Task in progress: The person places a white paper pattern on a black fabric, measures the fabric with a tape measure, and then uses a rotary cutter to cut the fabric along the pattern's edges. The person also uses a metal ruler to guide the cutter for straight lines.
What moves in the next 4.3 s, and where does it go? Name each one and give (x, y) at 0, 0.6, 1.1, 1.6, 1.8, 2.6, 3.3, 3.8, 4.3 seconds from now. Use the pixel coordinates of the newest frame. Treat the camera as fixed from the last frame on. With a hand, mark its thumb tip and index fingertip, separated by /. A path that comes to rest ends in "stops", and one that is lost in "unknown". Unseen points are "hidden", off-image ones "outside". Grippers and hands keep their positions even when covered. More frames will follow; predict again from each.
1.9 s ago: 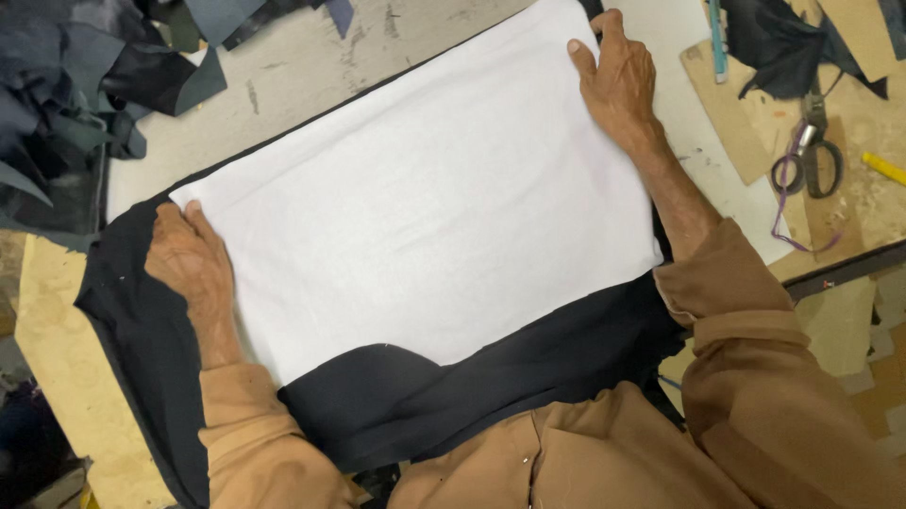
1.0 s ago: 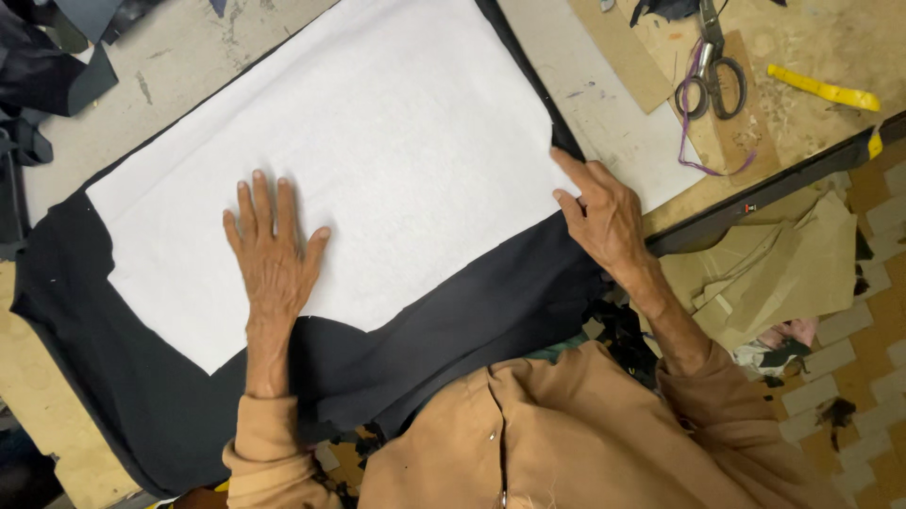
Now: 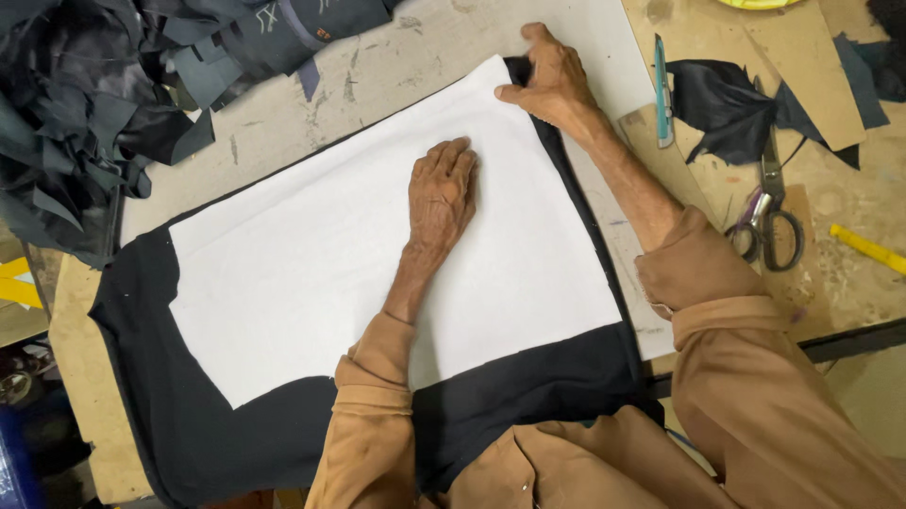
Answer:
black fabric: (453, 410) (441, 394) (437, 397) (440, 398) (439, 402) (436, 417) (429, 416) stops
left hand: (471, 167)/(470, 155) (494, 157)/(479, 125) (516, 176)/(501, 115) (525, 140)/(507, 75) (525, 143)/(506, 76) (589, 315)/(601, 262) (467, 116)/(467, 102) (456, 71)/(460, 61) (470, 75)/(464, 72)
right hand: (504, 91)/(520, 48) (514, 115)/(509, 87) (515, 49)/(537, 26) (572, 65)/(559, 12) (543, 135)/(529, 96) (630, 310)/(625, 292) (565, 304)/(581, 280) (555, 296)/(581, 273) (569, 296)/(568, 275)

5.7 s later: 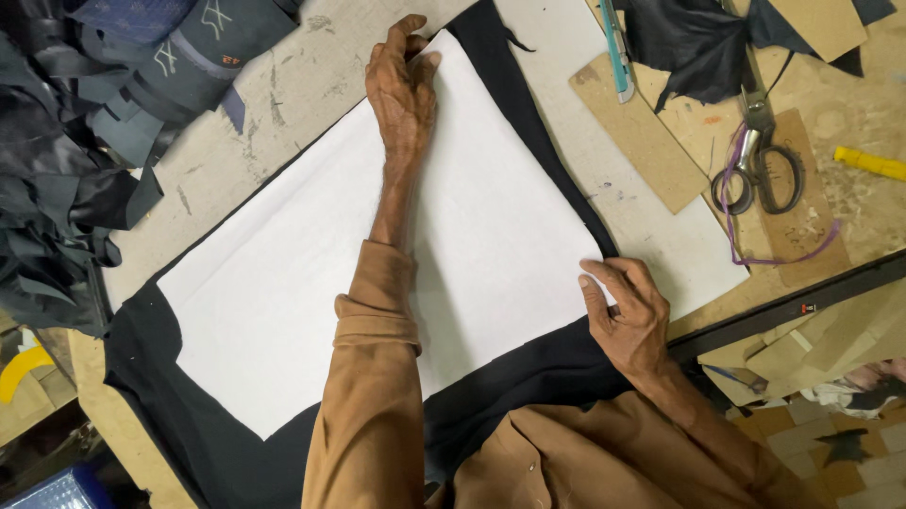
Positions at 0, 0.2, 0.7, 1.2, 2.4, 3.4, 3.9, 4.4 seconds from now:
white paper pattern: (394, 252) (391, 252) (391, 257) (373, 246) stops
left hand: (434, 55)/(420, 22) (444, 40)/(410, 6) (473, 105)/(446, 50) (507, 231)/(498, 167) (335, 201)/(292, 184) (263, 250)/(219, 235) (241, 261)/(190, 249) (203, 289)/(162, 301)
right hand: (584, 277)/(586, 258) (588, 281)/(593, 261) (591, 283)/(611, 254) (614, 299)/(628, 279) (400, 123)/(388, 116) (395, 135)/(395, 70) stops

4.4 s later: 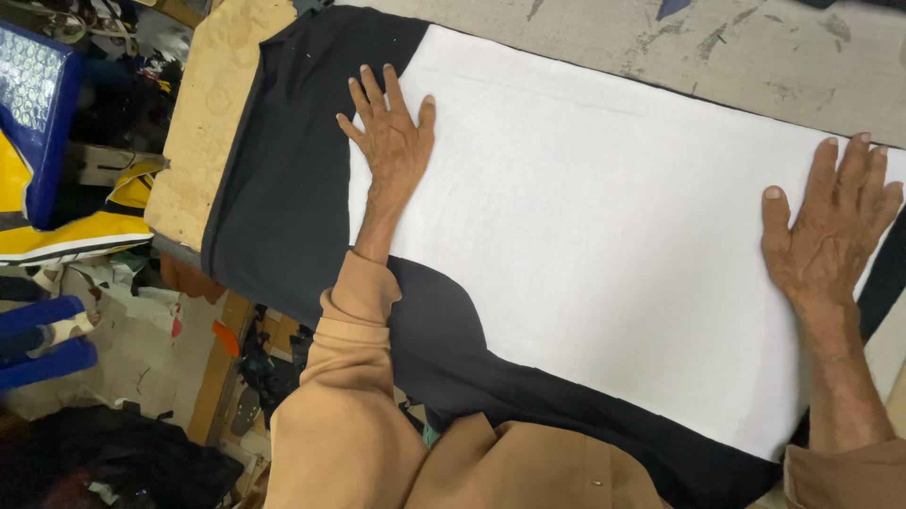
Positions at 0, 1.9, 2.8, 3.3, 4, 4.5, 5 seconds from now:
black fabric: (488, 389) (488, 389) (488, 389) (488, 389) (488, 389) (488, 389) (430, 376)
left hand: (435, 98)/(389, 64) (592, 247)/(607, 216) (542, 431)/(586, 406) (557, 417)/(604, 381) (493, 395)/(501, 375) (514, 357)/(547, 350) (503, 382)/(541, 352)
right hand: (770, 193)/(831, 147) (713, 324)/(732, 301) (695, 391)/(750, 354) (709, 421)/(760, 380) outside (547, 452)/(548, 443) (533, 471)/(541, 461)

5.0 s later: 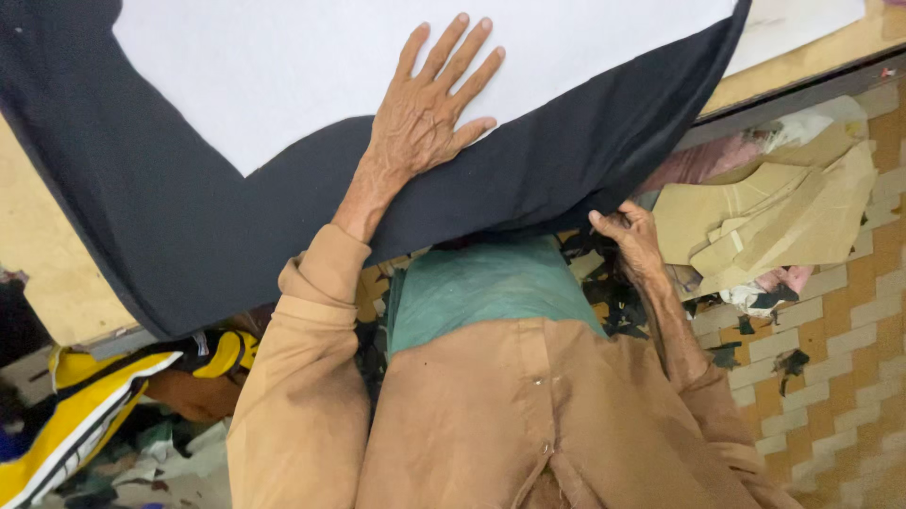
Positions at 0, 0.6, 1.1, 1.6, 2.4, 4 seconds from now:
black fabric: (439, 205) (478, 184) (522, 157) (505, 154) (428, 181) (428, 181)
yellow tape measure: hidden outside outside outside hidden (407, 55)
left hand: (496, 126)/(500, 51) (498, 141)/(499, 55) (500, 132)/(498, 52) (488, 136)/(490, 57) (552, 110)/(545, 92) unknown
right hand: (595, 217)/(595, 207) (740, 148)/(713, 158) (707, 106)/(742, 90) (718, 60)/(724, 68) unknown

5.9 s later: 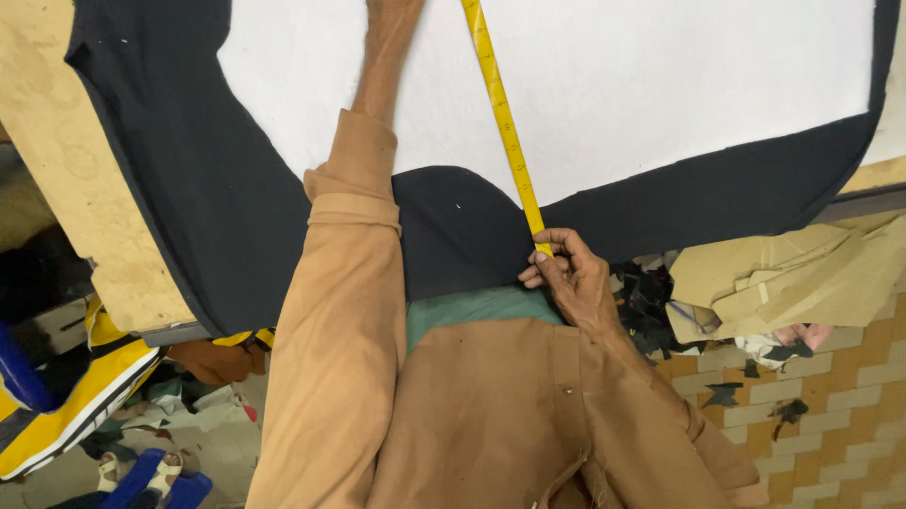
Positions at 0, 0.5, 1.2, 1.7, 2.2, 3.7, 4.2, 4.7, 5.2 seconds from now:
yellow tape measure: (505, 127) (506, 124) (499, 84) (500, 80) (500, 79) (507, 127) (540, 133) (670, 259) (793, 310)
right hand: (537, 254)/(534, 239) (539, 261)/(536, 245) (545, 260)/(540, 243) (544, 259)/(541, 241) (545, 259)/(540, 242) (540, 266)/(538, 248) (622, 272)/(627, 256) (740, 330)/(739, 329) (801, 323)/(801, 324)

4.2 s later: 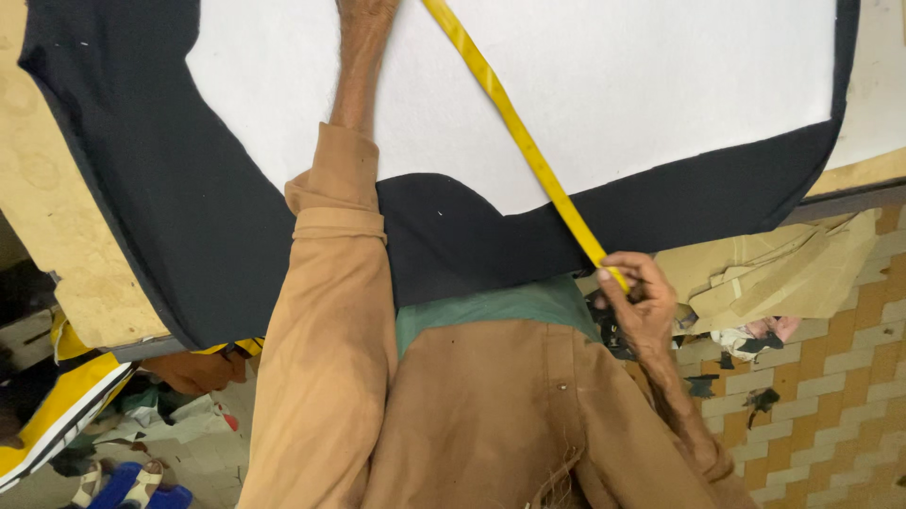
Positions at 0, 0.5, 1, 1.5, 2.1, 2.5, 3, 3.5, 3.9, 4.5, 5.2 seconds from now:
yellow tape measure: (522, 139) (649, 259) (765, 306) (808, 229) hidden hidden hidden hidden hidden hidden hidden
teal utility knife: hidden hidden hidden outside outside outside outside outside (743, 22) (744, 23) (753, 26)
right hand: (604, 275)/(609, 259) (716, 327)/(715, 325) (772, 318)/(772, 319) (900, 246)/outside outside outside outside (830, 24)/outside (757, 37)/outside (742, 49)/(740, 8) (727, 56)/(763, 19)

